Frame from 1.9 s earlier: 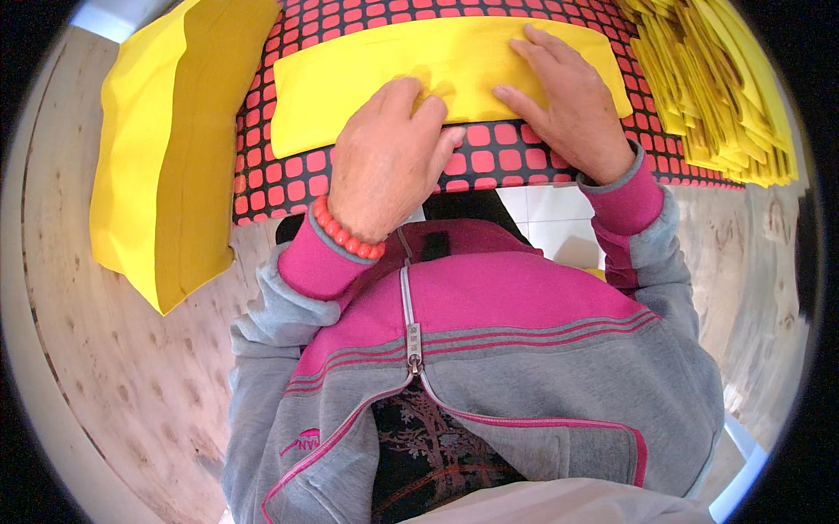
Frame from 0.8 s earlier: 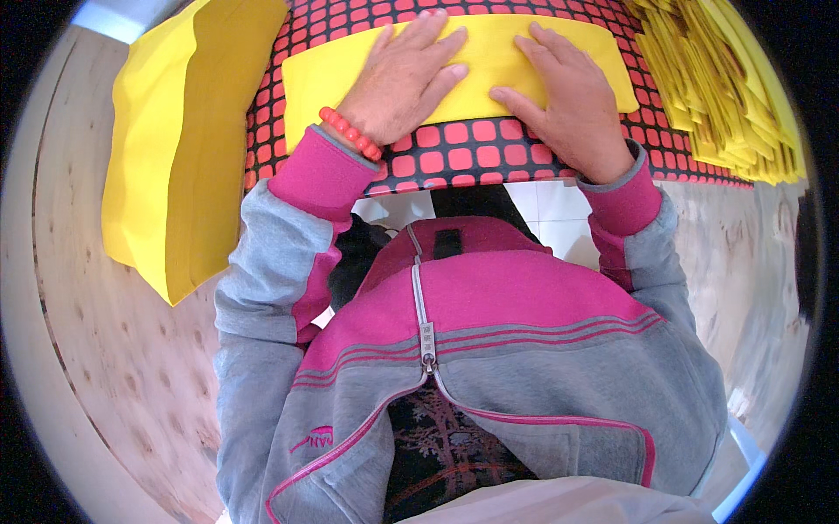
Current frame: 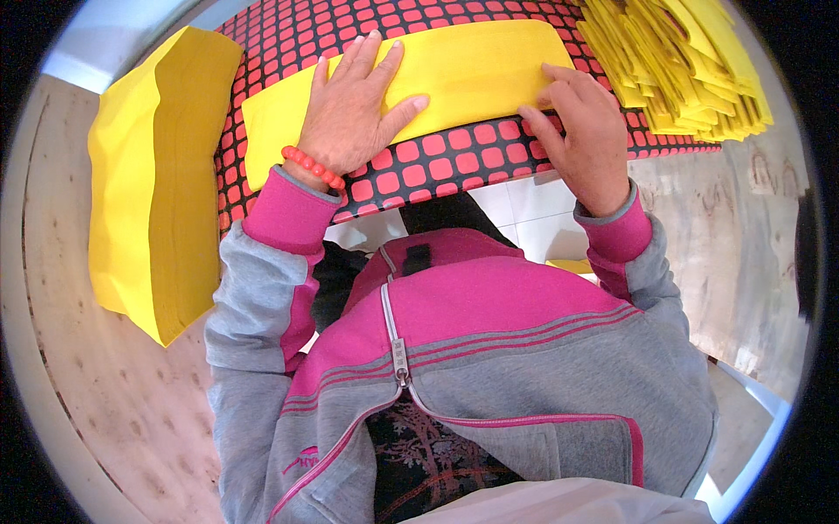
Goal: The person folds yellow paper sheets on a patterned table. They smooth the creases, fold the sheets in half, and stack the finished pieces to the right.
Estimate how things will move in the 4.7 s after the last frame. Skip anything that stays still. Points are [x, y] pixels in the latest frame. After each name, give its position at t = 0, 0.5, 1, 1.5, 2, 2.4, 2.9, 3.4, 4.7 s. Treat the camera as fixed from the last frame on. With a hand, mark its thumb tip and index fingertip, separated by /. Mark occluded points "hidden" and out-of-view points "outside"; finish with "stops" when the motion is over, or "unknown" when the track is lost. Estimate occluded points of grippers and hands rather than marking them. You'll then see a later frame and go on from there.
folded yellow paper strip: [419, 81] [419, 81] [419, 81] [419, 81] [419, 81] [419, 81] [411, 111] [402, 169] [346, 18]
left hand: [416, 102]/[394, 43] [409, 100]/[379, 46] [295, 107]/[262, 80] [375, 96]/[347, 54] [340, 99]/[308, 60] [326, 138]/[295, 97] [425, 216]/[456, 207] [415, 203]/[435, 169] [342, 48]/[346, 33]
right hand: [524, 109]/[542, 96] [425, 68]/[418, 33] [530, 49]/[531, 22] [490, 44]/[477, 17] [502, 46]/[491, 16] [506, 57]/[503, 30] [513, 75]/[528, 61] [479, 128]/[459, 151] outside

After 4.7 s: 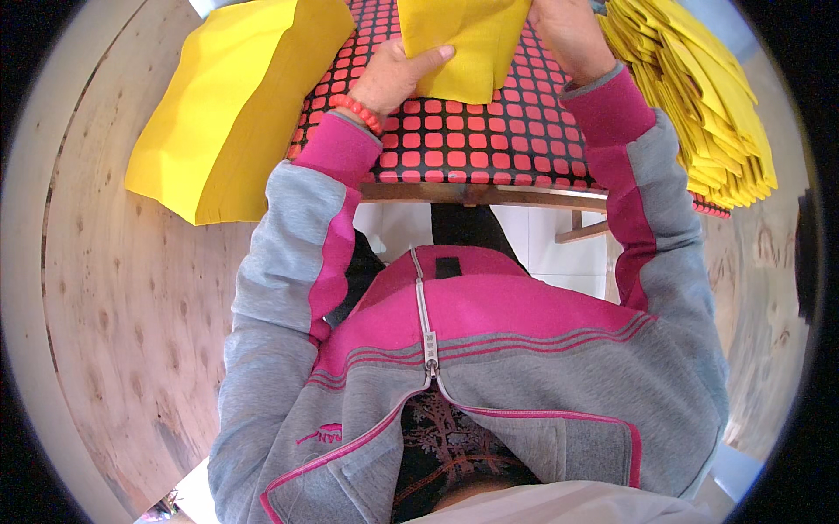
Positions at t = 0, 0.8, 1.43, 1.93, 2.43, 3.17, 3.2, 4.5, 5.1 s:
folded yellow paper strip: [465, 26] [446, 90] [448, 79] [448, 79] [448, 79] [448, 79] [448, 79] [465, 122] [428, 150]
left hand: [450, 49]/[451, 42] [408, 126]/[407, 122] [478, 153]/[478, 97] [479, 187]/[478, 122] [446, 212]/[491, 142] [442, 176]/[464, 148] [441, 174]/[463, 148] [421, 197]/[440, 200] [360, 232]/[379, 228]
right hand: outside [492, 52]/[482, 65] [467, 49]/[454, 33] [428, 76]/[403, 58] [423, 20]/[412, 7] [491, 7]/[472, 11] [505, 24]/[483, 27] [478, 204]/[460, 196] [492, 79]/[462, 90]

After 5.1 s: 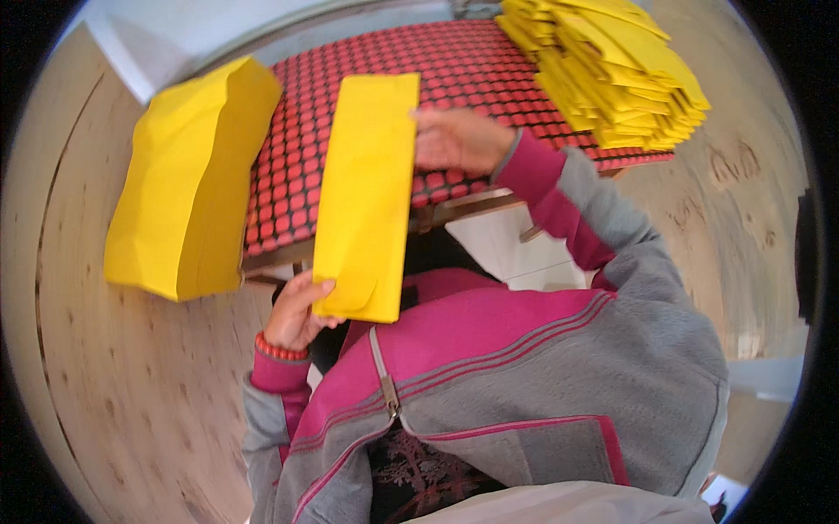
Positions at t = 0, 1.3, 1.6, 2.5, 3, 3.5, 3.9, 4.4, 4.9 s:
folded yellow paper strip: [368, 190] [597, 22] [639, 33] [634, 38] hidden hidden hidden hidden hidden
left hand: [326, 280]/[343, 273] [473, 5]/[477, 6] [566, 2]/[563, 5] [530, 12]/[533, 16] [293, 204]/[308, 187] [268, 353]/[271, 345] [256, 344]/[260, 337] [206, 342]/[207, 333] [141, 270]/[148, 247]
right hand: [409, 109]/[386, 127] [705, 43]/[696, 36] [707, 67]/[703, 70] [717, 103]/[711, 103] [471, 266]/[472, 271] [366, 210]/[363, 192] [371, 199]/[372, 180] [364, 228]/[367, 214] [244, 291]/[229, 287]

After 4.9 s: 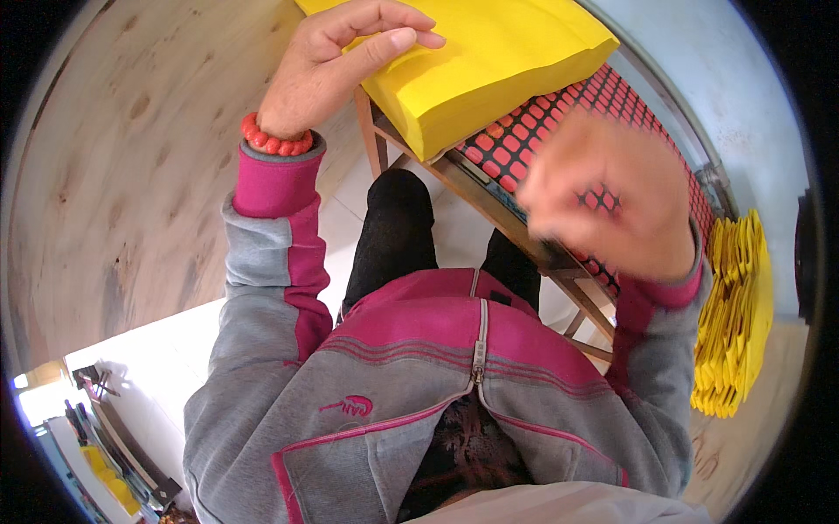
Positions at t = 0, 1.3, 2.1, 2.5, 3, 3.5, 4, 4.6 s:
large thin yellow paper sheet: [478, 39] [485, 26] [485, 19] [484, 21] [486, 21] [512, 26] [492, 33] [471, 41]
left hand: [390, 35]/[415, 28] [370, 89]/[394, 78] [392, 75]/[395, 77] [387, 72]/[390, 74] [380, 72]/[389, 72] [408, 78]/[412, 76] [393, 31]/[390, 31] [377, 39]/[365, 32]
right hand: [533, 223]/[541, 210] [443, 92]/[441, 84] [441, 95]/[439, 82] [439, 102]/[433, 90] [440, 95]/[446, 86] [442, 76]/[439, 57] [470, 259]/[471, 253] [526, 197]/[538, 186]

